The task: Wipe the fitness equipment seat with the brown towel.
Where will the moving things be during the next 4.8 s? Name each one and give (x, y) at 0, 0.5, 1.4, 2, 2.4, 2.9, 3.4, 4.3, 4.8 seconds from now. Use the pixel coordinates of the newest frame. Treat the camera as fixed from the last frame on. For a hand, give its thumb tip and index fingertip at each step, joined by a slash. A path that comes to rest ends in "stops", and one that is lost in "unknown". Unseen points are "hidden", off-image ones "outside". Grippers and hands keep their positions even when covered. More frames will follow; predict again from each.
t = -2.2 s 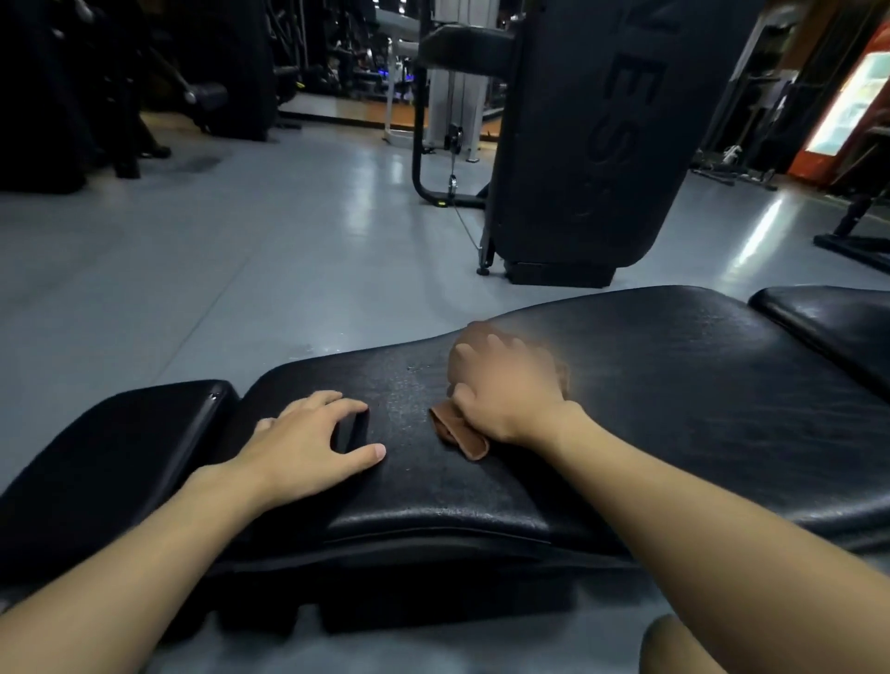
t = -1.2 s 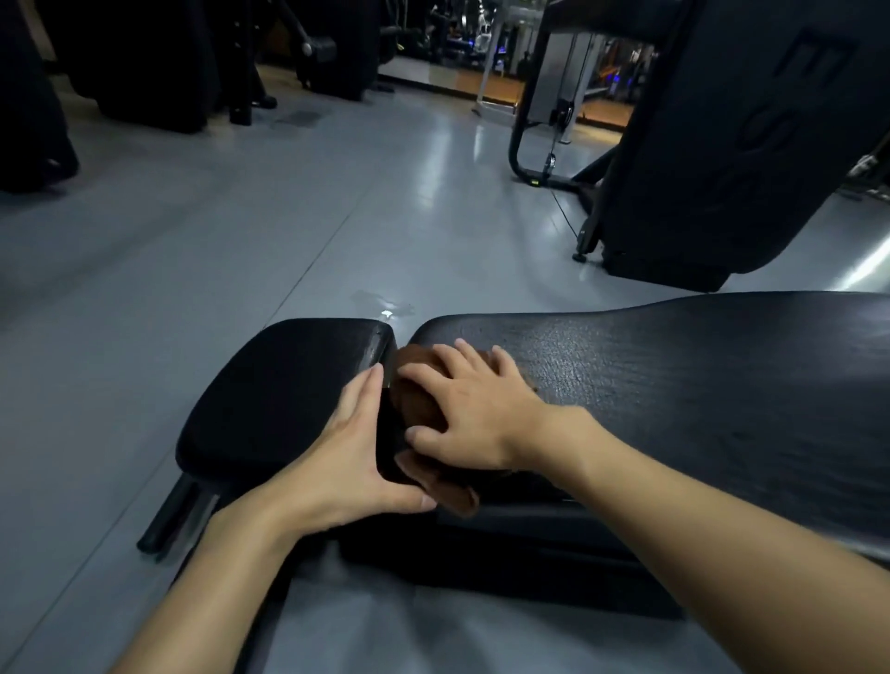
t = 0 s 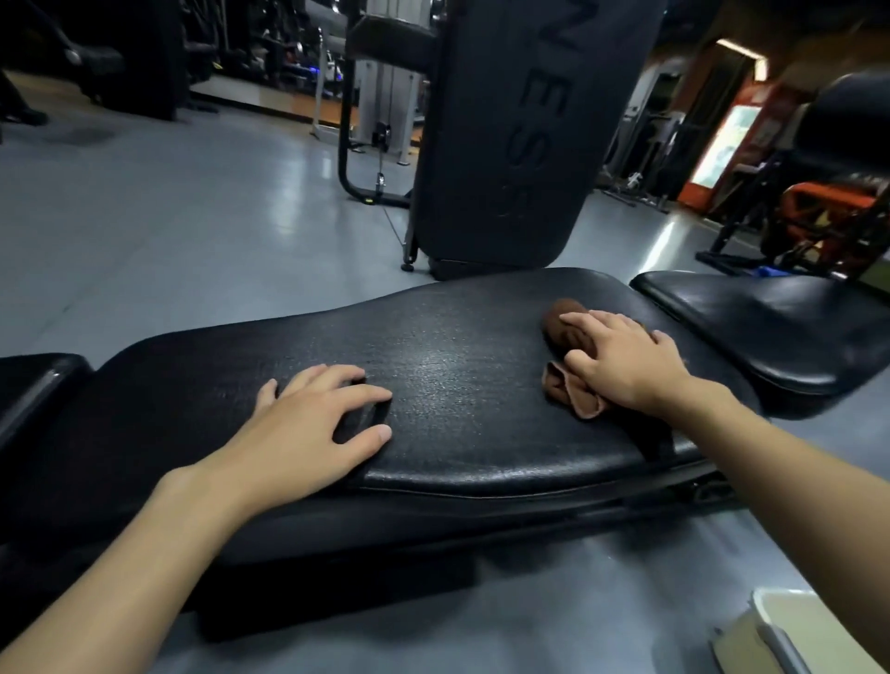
brown towel: (577, 359) (660, 394) (156, 464) (126, 495) (164, 479) (188, 470) (274, 466) (363, 452) (409, 451)
left hand: (393, 428)/(394, 391) (368, 434)/(386, 397) (44, 450)/(85, 388) (111, 585)/(144, 436) (147, 560)/(193, 430) (143, 589)/(215, 441) (276, 560)/(312, 417) (359, 520)/(408, 423) (402, 516)/(448, 431)
right hand: (570, 351)/(561, 314) (647, 365)/(662, 338) (74, 478)/(112, 415) (296, 419)/(301, 382) (305, 417)/(302, 379) (347, 405)/(349, 365) (420, 398)/(414, 365) (507, 380)/(496, 355) (545, 366)/(527, 372)

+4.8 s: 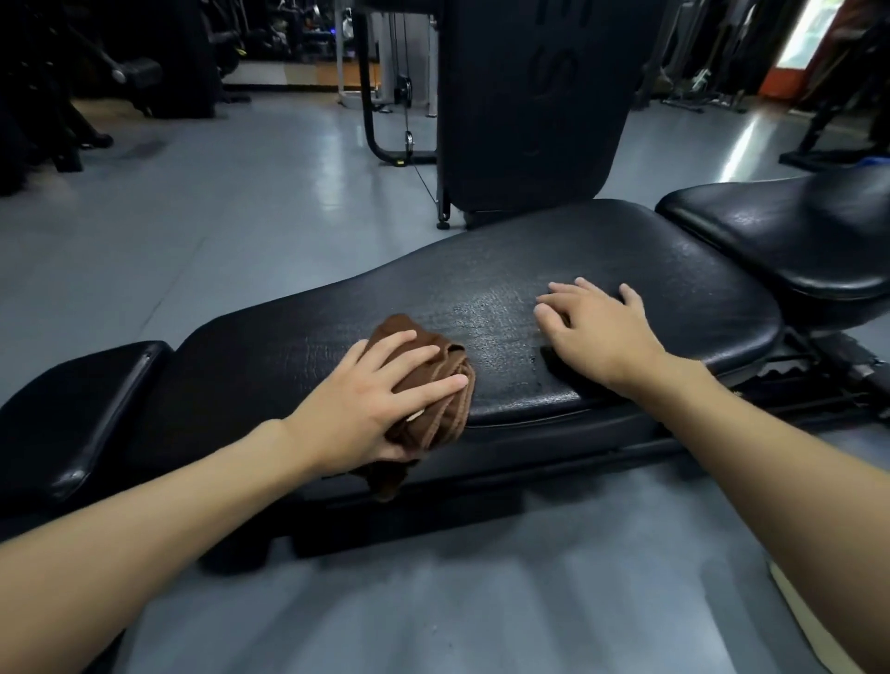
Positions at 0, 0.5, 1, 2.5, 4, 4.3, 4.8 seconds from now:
brown towel: (421, 393) (572, 373) (566, 343) (714, 270) (662, 234) (660, 232) (609, 205)
left hand: (421, 448)/(455, 374) (594, 428)/(609, 332) (481, 320)/(492, 297) (594, 326)/(582, 241) (582, 272)/(568, 210) (551, 275)/(534, 213) (519, 265)/(485, 215)
right hand: (543, 304)/(532, 312) (692, 295)/(677, 268) (546, 376)/(545, 345) (671, 274)/(707, 244) (626, 238)/(636, 215) (615, 236)/(635, 217) (587, 191)/(596, 191)

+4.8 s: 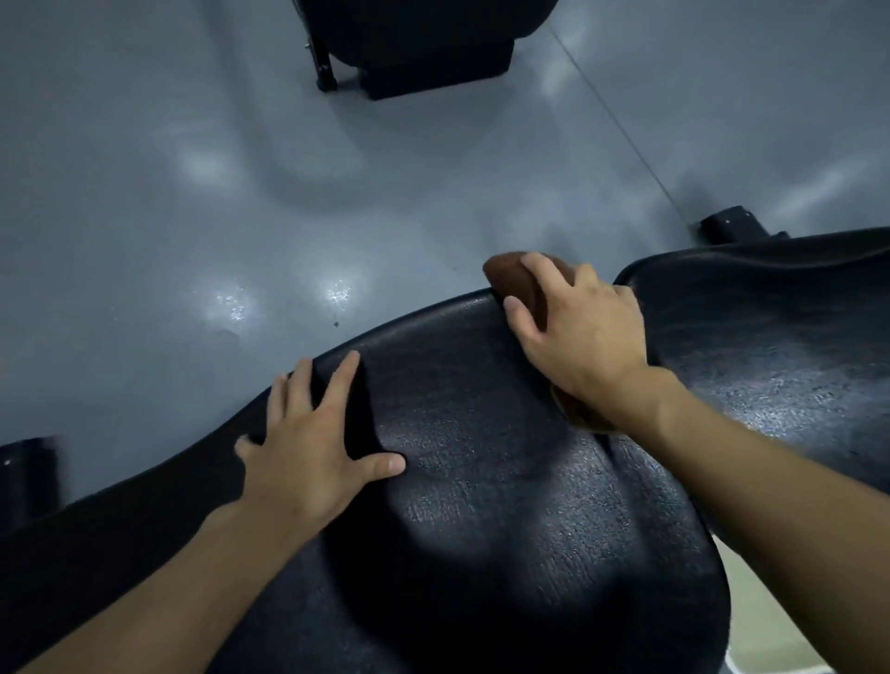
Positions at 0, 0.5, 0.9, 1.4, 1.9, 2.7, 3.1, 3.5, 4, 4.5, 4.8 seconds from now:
brown towel: (542, 313) (515, 328) (454, 348) (458, 341) (356, 383) (151, 510) (125, 529) (77, 544) outside outside outside
left hand: (406, 457)/(349, 340) (362, 473)/(308, 361) (344, 482)/(281, 379) (245, 542)/(196, 443) (137, 603)/(88, 507) outside outside outside outside outside outside
right hand: (509, 294)/(527, 262) (444, 293)/(457, 274) (308, 336)/(337, 333) (330, 321)/(366, 323) (235, 378)/(273, 377) (14, 525)/(65, 493) outside/(53, 502) outside outside outside outside

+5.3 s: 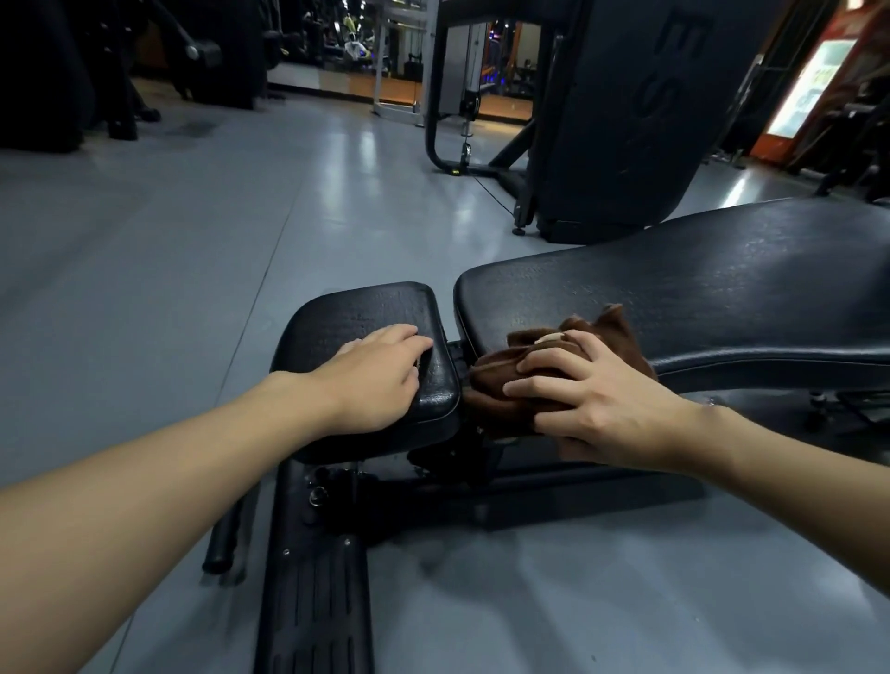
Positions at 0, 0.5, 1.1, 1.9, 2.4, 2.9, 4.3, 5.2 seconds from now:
brown towel: (556, 368) (633, 341) (479, 362) (475, 313) (454, 292) (389, 327) (380, 322) (367, 285)
left hand: (412, 364)/(429, 333) (469, 353)/(492, 331) (476, 253)/(473, 215) (464, 265)/(451, 256) (445, 263)/(441, 257) (305, 364)/(361, 368) (328, 457)/(329, 347) (325, 449)/(316, 344)
right hand: (540, 432)/(543, 428) (652, 364)/(640, 350) (525, 324)/(528, 246) (472, 331)/(469, 277) (471, 257)/(485, 211) (350, 342)/(379, 284) (375, 328)/(369, 308) (340, 303)/(344, 284)

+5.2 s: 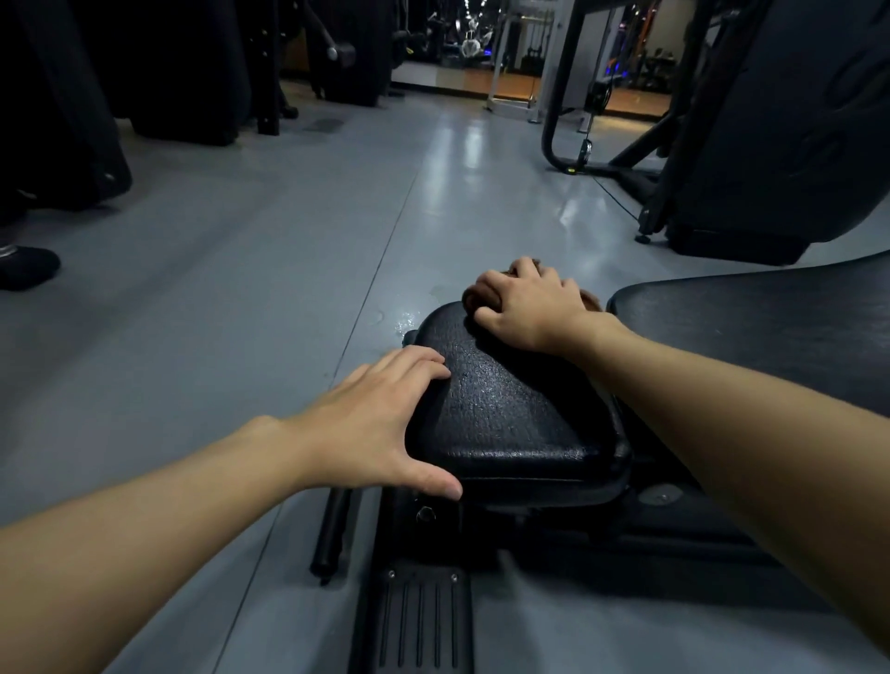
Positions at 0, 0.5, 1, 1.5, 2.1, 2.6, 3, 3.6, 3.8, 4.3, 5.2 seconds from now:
brown towel: (508, 296) (501, 422) (498, 305) (475, 423) (469, 315) (518, 337) (540, 337) (553, 413) (572, 401) (557, 312) (561, 325)
left hand: (465, 491)/(456, 361) (464, 493)/(435, 357) (458, 492)/(419, 341) (452, 487)/(410, 329) (456, 490)/(412, 334) (458, 496)/(415, 346) (457, 494)/(402, 338) (461, 489)/(449, 379) (496, 404)/(498, 383) (487, 387)/(501, 379) (481, 379)/(494, 373)
right hand: (477, 314)/(480, 292) (503, 488)/(459, 393) (439, 324)/(442, 304) (458, 495)/(414, 422) (414, 343)/(408, 314) (452, 372)/(446, 338) (524, 368)/(511, 330) (549, 467)/(527, 394) (548, 449)/(555, 378) (535, 327)/(556, 304) (538, 349)/(556, 320)

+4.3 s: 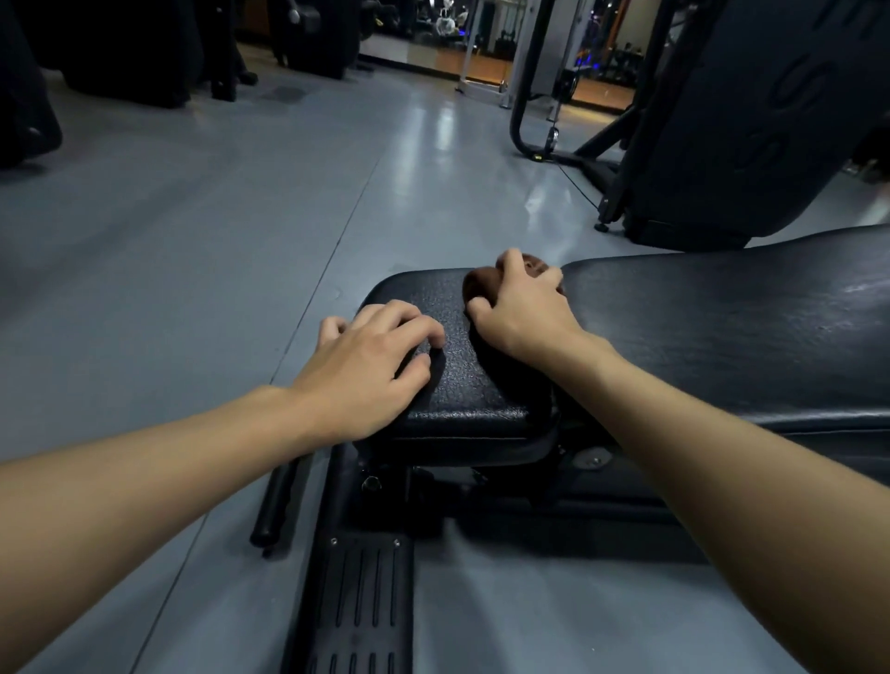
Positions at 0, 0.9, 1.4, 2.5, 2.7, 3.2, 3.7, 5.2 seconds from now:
brown towel: (501, 282) (503, 294) (493, 267) (464, 279) (474, 290) (440, 285) (379, 318) (414, 433)
left hand: (426, 351)/(442, 345) (421, 344)/(435, 339) (496, 234)/(502, 220) (490, 266)/(458, 283) (521, 267)/(492, 286) (477, 250)/(443, 284) (415, 263)/(385, 309) (410, 500)/(410, 386)
right hand: (478, 296)/(501, 275) (480, 317)/(499, 289) (464, 287)/(504, 229) (491, 310)/(531, 275) (492, 309)/(528, 279) (491, 307)/(523, 275) (494, 307)/(516, 283) (562, 341)/(559, 345)

